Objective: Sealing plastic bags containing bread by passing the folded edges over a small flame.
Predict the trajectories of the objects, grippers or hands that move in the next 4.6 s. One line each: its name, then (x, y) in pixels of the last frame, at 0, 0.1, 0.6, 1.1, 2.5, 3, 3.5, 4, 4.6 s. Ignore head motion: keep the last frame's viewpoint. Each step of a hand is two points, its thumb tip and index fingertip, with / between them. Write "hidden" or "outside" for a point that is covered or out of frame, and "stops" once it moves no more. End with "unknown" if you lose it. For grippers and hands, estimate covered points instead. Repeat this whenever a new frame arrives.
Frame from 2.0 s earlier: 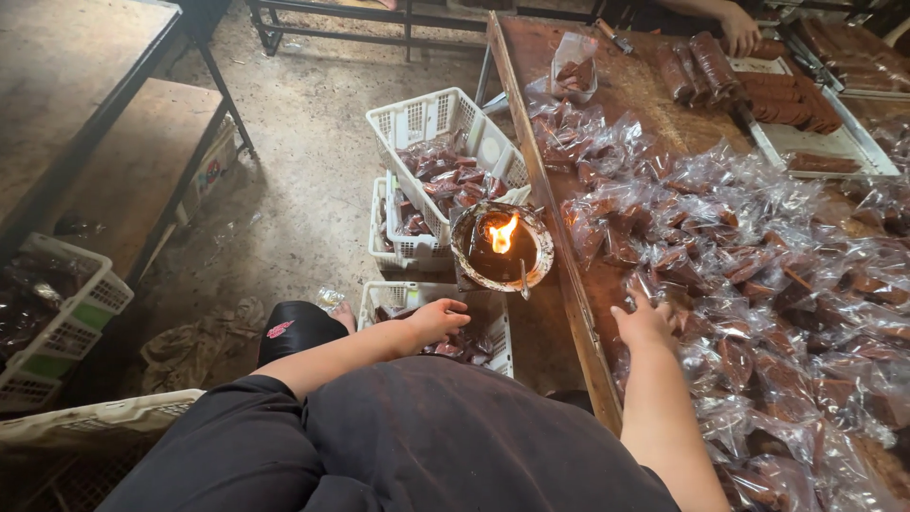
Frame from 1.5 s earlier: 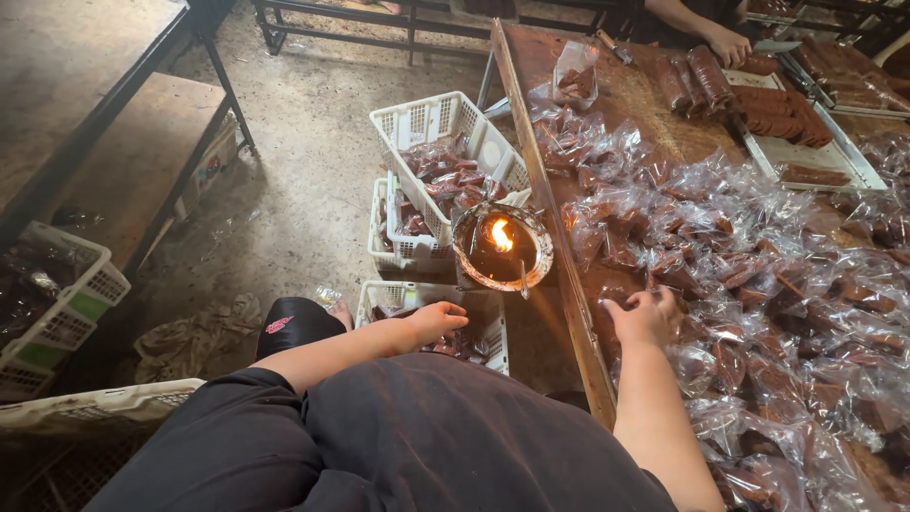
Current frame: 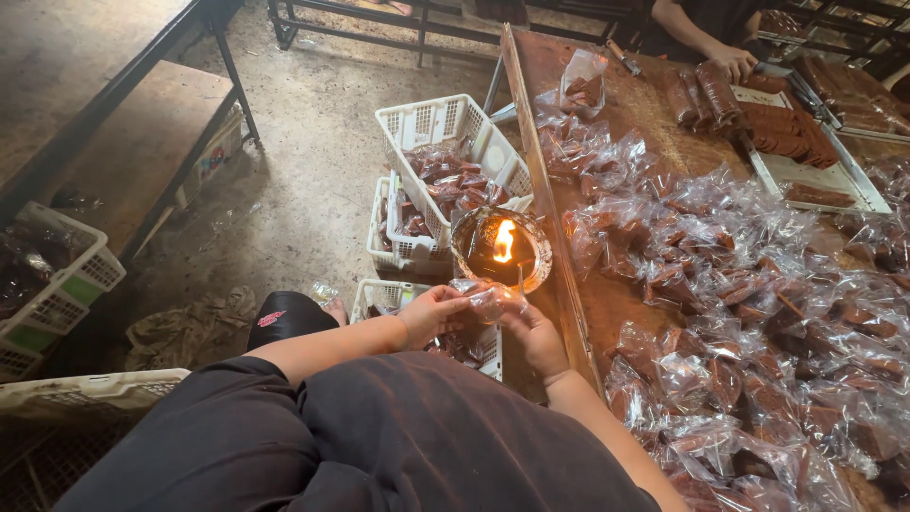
left hand: (471, 300)/(463, 298) (473, 303)/(469, 301) (477, 316)/(470, 303) (478, 308)/(481, 305) (482, 322)/(482, 305) (477, 306)/(478, 303) (475, 309)/(474, 298) (471, 302)/(475, 293) (479, 295)/(481, 289)
right hand: (498, 316)/(499, 302) (482, 329)/(489, 312) (492, 312)/(489, 312) (487, 326)/(492, 322) (490, 317)/(486, 317) (484, 329)/(489, 299) (482, 328)/(489, 313) (491, 325)/(500, 302) (490, 318)/(494, 305)

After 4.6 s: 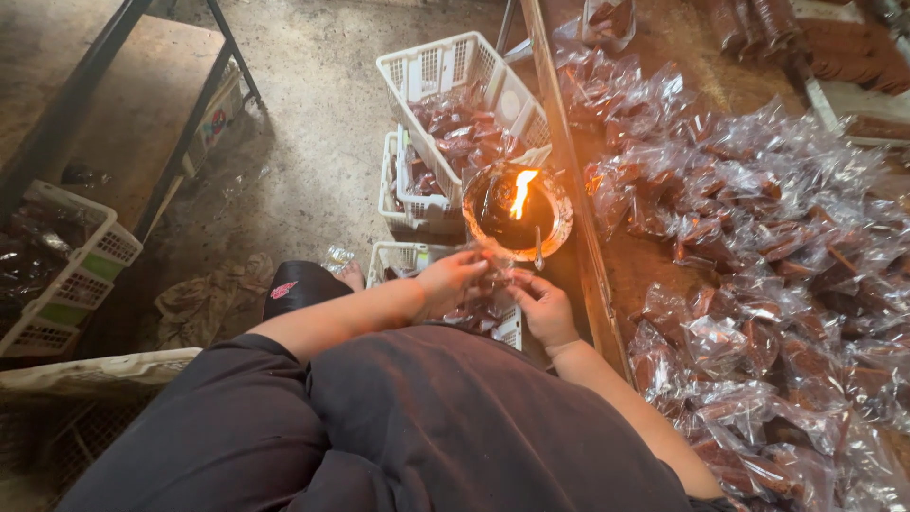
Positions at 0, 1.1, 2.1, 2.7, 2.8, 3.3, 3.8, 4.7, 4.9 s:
bread slice in clear plastic bag: (492, 273) (489, 278) (494, 283) (502, 294) (495, 284) (500, 276) (506, 264) hidden hidden
bread slice in clear plastic bag: (665, 313) (665, 313) (665, 313) (665, 313) (665, 313) (665, 313) (665, 313) (654, 308) (682, 259)
left hand: (491, 263)/(494, 255) (481, 255)/(480, 250) (497, 298)/(509, 280) (491, 278)/(485, 281) (484, 269)/(480, 271) (504, 294)/(499, 294) (511, 258)/(515, 284) (479, 286)/(474, 276) (490, 287)/(488, 278)
right hand: (504, 287)/(508, 272) (500, 291)/(504, 287) (500, 283)/(494, 273) (529, 276)/(527, 259) (508, 295)/(509, 289) (574, 253)/(573, 260) (537, 268)/(532, 260) (631, 310)/(633, 289) (665, 261)/(674, 248)

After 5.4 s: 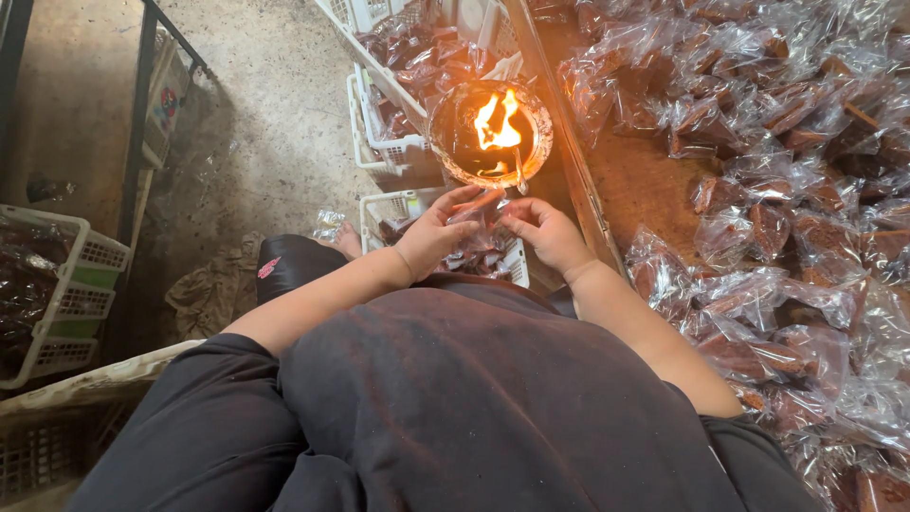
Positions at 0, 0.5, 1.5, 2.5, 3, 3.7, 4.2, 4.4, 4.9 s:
bread slice in clear plastic bag: (481, 210) (488, 210) (472, 202) (473, 206) (470, 214) (481, 227) (492, 223) (497, 222) (477, 174)
left hand: (483, 227)/(481, 183) (479, 218)/(487, 187) (471, 215)/(466, 188) (456, 203)/(461, 192) (469, 220)/(469, 190) (477, 213)/(470, 220) (498, 255)/(486, 243) (502, 245)/(483, 246) (474, 165)/(490, 196)
right hand: (502, 221)/(506, 208) (509, 211)/(517, 194) (503, 211)/(507, 211) (496, 222)/(503, 206) (489, 234)/(486, 222) (498, 218)/(493, 197) (534, 186)/(539, 193) (504, 203)/(498, 190) (550, 181)/(542, 175)

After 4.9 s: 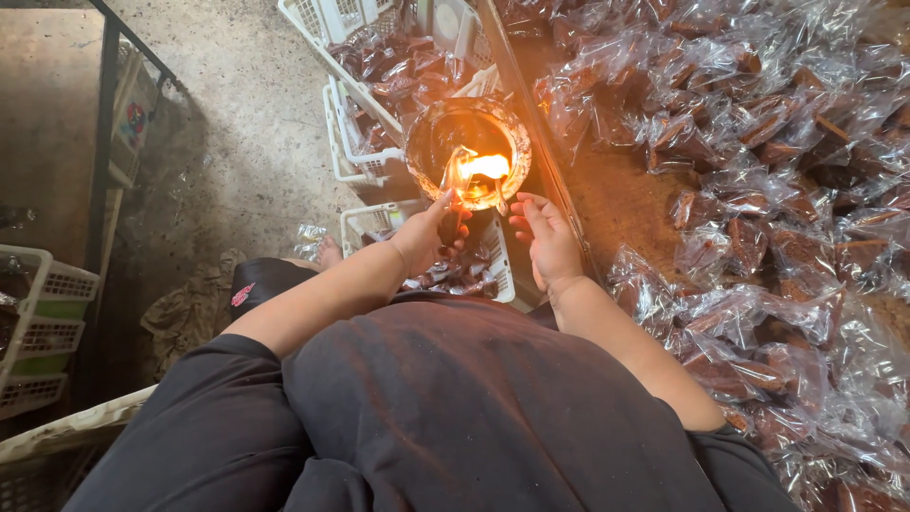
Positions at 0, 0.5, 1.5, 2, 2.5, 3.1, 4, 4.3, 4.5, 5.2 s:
bread slice in clear plastic bag: (454, 202) (477, 247) hidden hidden hidden hidden hidden hidden hidden hidden
heap of bagged bread slices: (735, 309) (735, 309) (735, 309) (745, 366) (700, 290) (690, 266) (694, 253) stops
bread slice in clear plastic bag: hidden hidden hidden hidden hidden hidden (615, 212) (623, 192) (637, 175) (461, 232)
left hand: (451, 188)/(470, 217) (472, 252)/(471, 231) (416, 248)/(419, 246) (330, 298)/(347, 279) (339, 257)/(344, 258) (340, 258)/(345, 258) (340, 256)/(343, 253) (336, 256)/(337, 251) (346, 250)/(348, 243) (453, 225)/(445, 209)
right hand: (529, 202)/(522, 195) (503, 221)/(499, 228) (643, 203)/(683, 169) (875, 344)/(909, 373) (775, 254)/(802, 250) (757, 233)/(761, 213) (604, 207)/(657, 156) (606, 197)/(623, 187) (634, 172)/(638, 179) (525, 209)/(516, 210)

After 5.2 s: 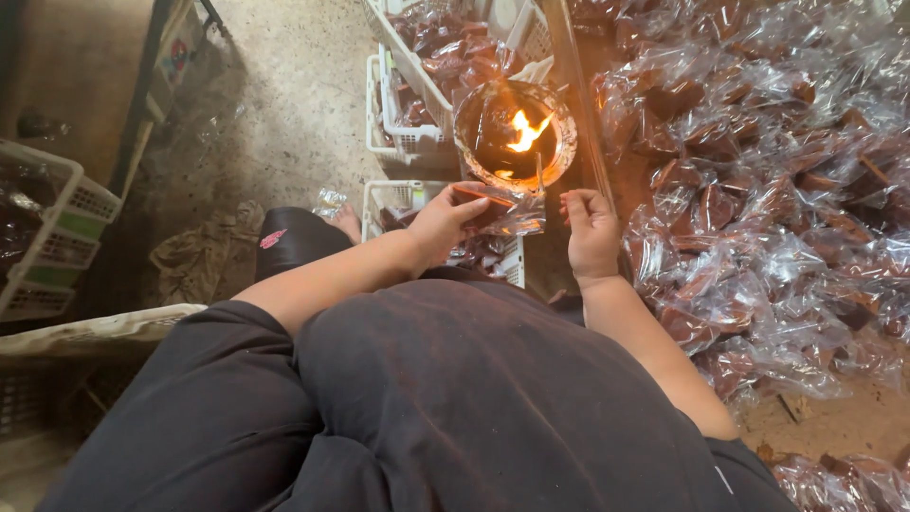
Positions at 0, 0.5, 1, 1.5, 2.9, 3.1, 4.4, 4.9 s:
bread slice in clear plastic bag: (499, 208) (495, 210) (492, 226) (495, 224) (505, 193) (503, 178) hidden hidden
left hand: (493, 200)/(486, 185) (489, 206)/(480, 194) (476, 199)/(476, 202) (494, 205)/(492, 210) (516, 197)/(519, 204) (511, 176)/(515, 192) (492, 230)/(483, 222) (493, 228)/(489, 216)
right hand: (567, 195)/(556, 196) (525, 226)/(519, 235) (513, 233)/(518, 228) (517, 220)/(510, 214) (573, 193)/(566, 190) (565, 198)/(561, 193) (650, 198)/(665, 194) (635, 188)/(653, 190)

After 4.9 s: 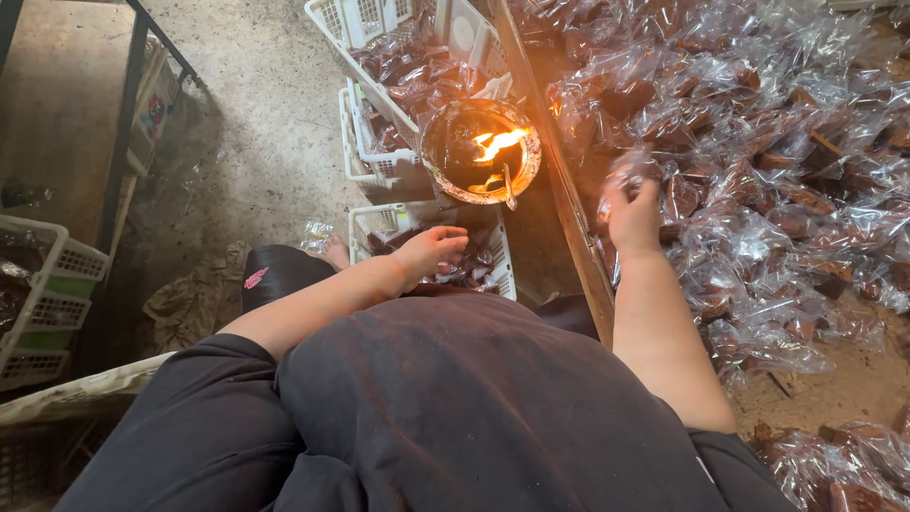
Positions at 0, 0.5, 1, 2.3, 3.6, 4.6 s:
bread slice in clear plastic bag: (626, 181) (465, 227) (487, 240) (463, 203) hidden hidden
bread slice in clear plastic bag: hidden (637, 184) (637, 184) (637, 184) (626, 181) (486, 235)
left hand: (467, 241)/(463, 230) (473, 243)/(470, 209) (475, 234)/(471, 238) (471, 189)/(478, 208) (468, 246)/(464, 234) (477, 255)/(477, 215)
right hand: (597, 188)/(615, 187) (495, 240)/(510, 212) (506, 224)/(501, 205) (551, 193)/(539, 189) (609, 190)/(632, 181) (522, 212)/(519, 206)

